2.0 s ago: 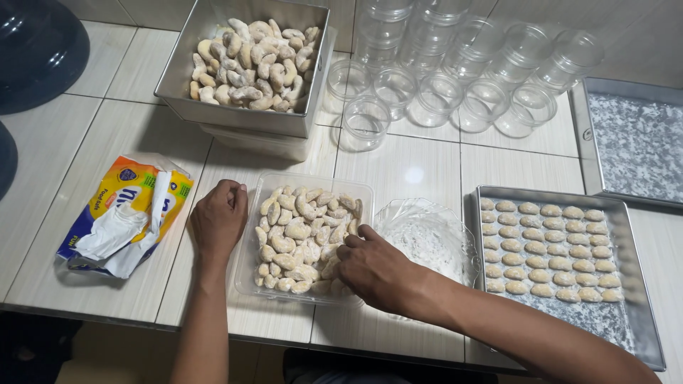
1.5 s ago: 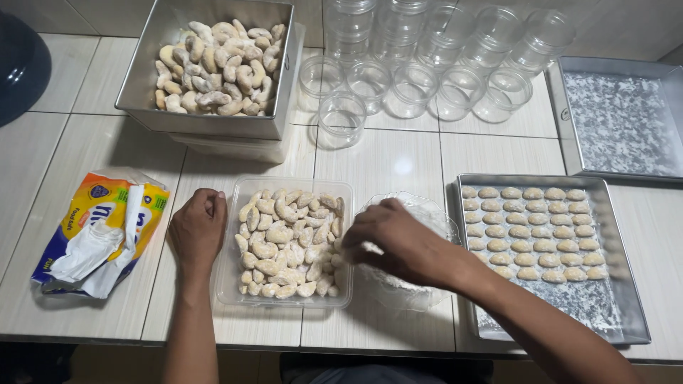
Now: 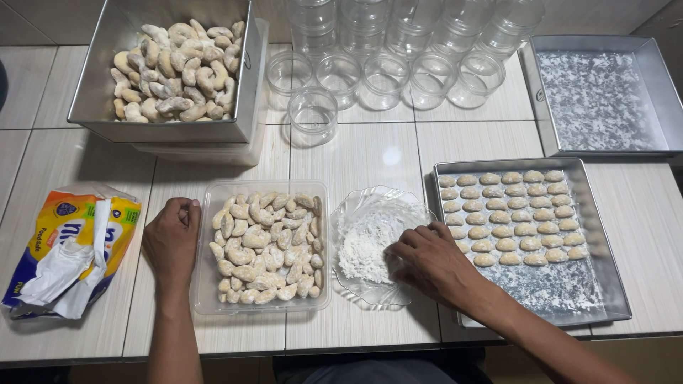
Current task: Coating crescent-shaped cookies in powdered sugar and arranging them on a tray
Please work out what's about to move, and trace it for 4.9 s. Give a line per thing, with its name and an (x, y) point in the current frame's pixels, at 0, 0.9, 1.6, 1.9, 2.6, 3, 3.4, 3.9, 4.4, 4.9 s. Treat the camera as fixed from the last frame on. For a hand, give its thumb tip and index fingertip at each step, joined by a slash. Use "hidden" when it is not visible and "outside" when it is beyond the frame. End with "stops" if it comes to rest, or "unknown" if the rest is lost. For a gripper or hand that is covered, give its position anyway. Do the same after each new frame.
crescent-shaped cookie: hidden (397, 252) (394, 245) (409, 242) (451, 235) (489, 277) stops
left hand: (194, 203)/(192, 212) (193, 204)/(192, 212) (193, 202)/(193, 212) (193, 202)/(193, 211) (189, 207)/(188, 208) (181, 208)/(179, 210) (180, 211)/(180, 212) (189, 207)/(186, 210) (189, 202)/(187, 210) (184, 201)/(184, 209)
right hand: (396, 275)/(395, 259) (403, 248)/(401, 248) (409, 253)/(404, 246) (400, 247)/(393, 235) (453, 246)/(448, 227) (493, 291)/(497, 267) (490, 285)/(491, 268) (464, 272)/(464, 257) (344, 258)/(344, 254) (293, 256)/(292, 257)

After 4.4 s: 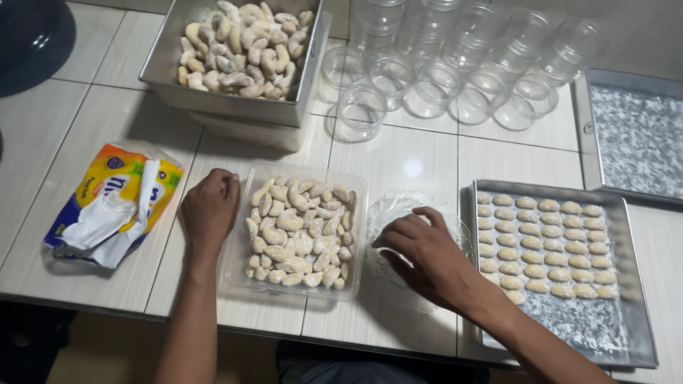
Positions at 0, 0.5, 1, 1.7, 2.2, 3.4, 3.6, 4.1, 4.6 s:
right hand: (383, 255)/(382, 251) (327, 245)/(327, 246) (321, 246)/(322, 243) (442, 235)/(442, 237) (433, 265)/(434, 266) (433, 267)/(434, 264) (433, 259)/(431, 259) (443, 253)/(436, 249) (439, 256)/(434, 239)

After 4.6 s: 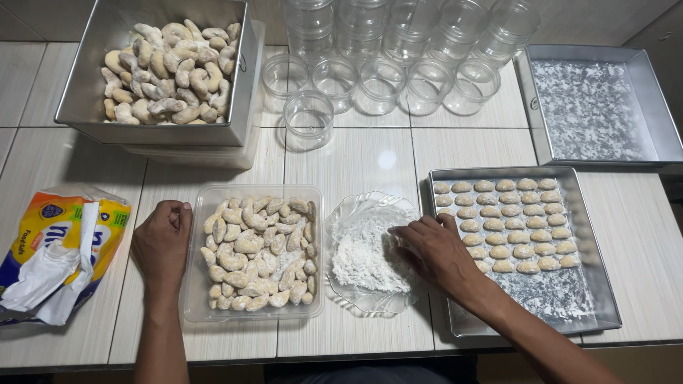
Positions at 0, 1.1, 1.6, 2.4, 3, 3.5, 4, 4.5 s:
crescent-shaped cookie: hidden hidden (437, 242) (503, 282) stops
left hand: (184, 206)/(182, 214) (184, 205)/(183, 215) (182, 206)/(179, 209) (170, 209)/(169, 210) (174, 210)/(171, 213) (181, 210)/(178, 212) (174, 209)/(172, 215) (175, 206)/(174, 213)
right hand: (403, 252)/(395, 236) (393, 244)/(386, 234) (442, 255)/(438, 234) (508, 293)/(511, 277) (506, 292)/(507, 278) (462, 277)/(461, 262) (329, 268)/(327, 268) (284, 286)/(276, 285)

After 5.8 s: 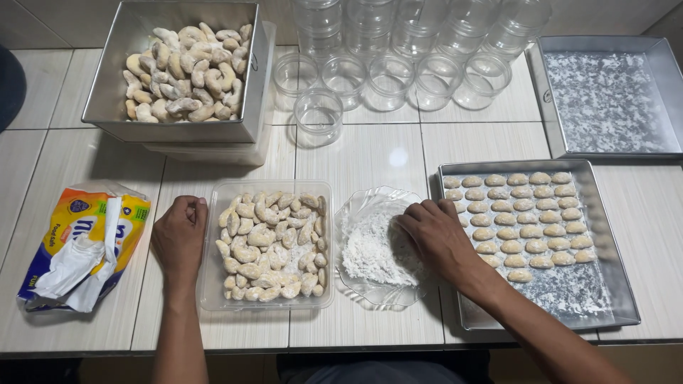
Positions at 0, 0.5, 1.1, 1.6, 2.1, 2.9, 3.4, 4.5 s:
crescent-shaped cookie: hidden hidden hidden hidden (391, 252) (393, 254) (391, 248) (556, 275)
left hand: (201, 201)/(199, 209) (200, 202)/(198, 210) (200, 202)/(198, 210) (200, 201)/(198, 210) (200, 202)/(199, 211) (199, 201)/(199, 210) (202, 202)/(199, 210) (186, 207)/(188, 211)
right hand: (405, 231)/(401, 227) (387, 277)/(390, 258) (399, 268)/(400, 262) (400, 267)/(397, 258) (406, 255)/(404, 251) (401, 258)/(403, 255) (398, 253)/(386, 228) (556, 286)/(559, 268)

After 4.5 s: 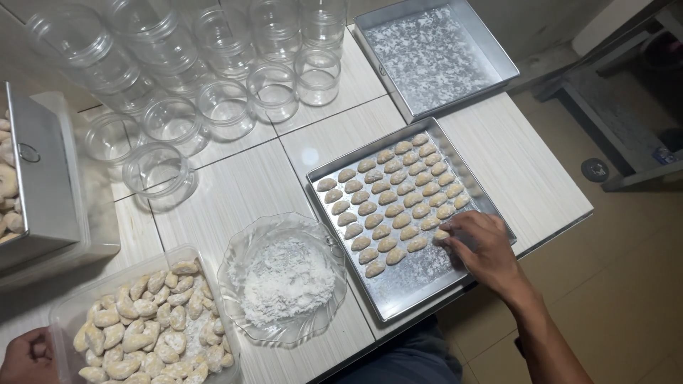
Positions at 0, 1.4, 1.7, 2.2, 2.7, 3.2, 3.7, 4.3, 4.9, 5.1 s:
left hand: (56, 326)/(63, 328) (48, 323)/(50, 329) (59, 326)/(60, 328) (52, 330)/(49, 332) (34, 336)/(39, 341) (26, 339)/(31, 344) (26, 340)/(34, 344) (38, 336)/(42, 344) (47, 330)/(48, 340) (47, 330)/(49, 340)
right hand: (446, 243)/(442, 226) (436, 244)/(436, 223) (433, 248)/(430, 219) (389, 257)/(385, 234) (230, 332)/(216, 335) (186, 307)/(181, 311) (170, 341)/(168, 332) (284, 258)/(284, 258) (280, 306)/(275, 297) (287, 289)/(284, 286)

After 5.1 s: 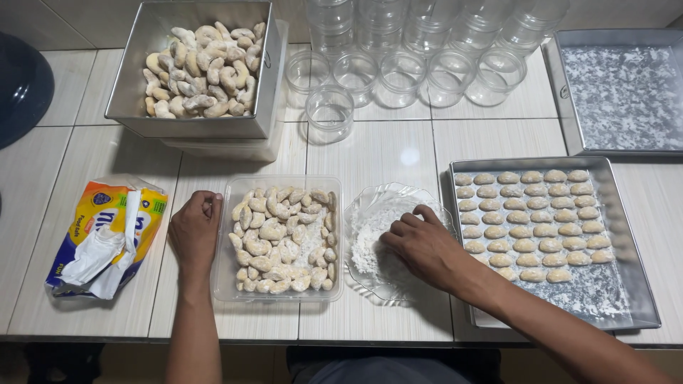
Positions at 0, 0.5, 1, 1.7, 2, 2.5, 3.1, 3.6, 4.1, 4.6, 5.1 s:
crescent-shaped cookie: hidden hidden hidden hidden hidden hidden (461, 236) (604, 274) (596, 273) (576, 280) (547, 289)
left hand: (218, 195)/(214, 203) (218, 196)/(215, 204) (218, 196)/(215, 204) (218, 196)/(215, 205) (219, 196)/(215, 205) (218, 196)/(215, 205) (207, 201)/(206, 200) (203, 208)/(198, 199) (206, 213)/(201, 199) (209, 206)/(206, 205) (208, 201)/(207, 206)
right hand: (395, 252)/(394, 248) (398, 255)/(399, 252) (410, 251)/(406, 248) (415, 243)/(410, 240) (410, 236)/(404, 232) (411, 238)/(408, 232) (443, 254)/(442, 234) (591, 287)/(600, 275) (588, 288)/(590, 270) (529, 269)/(530, 249) (382, 252)/(371, 245)

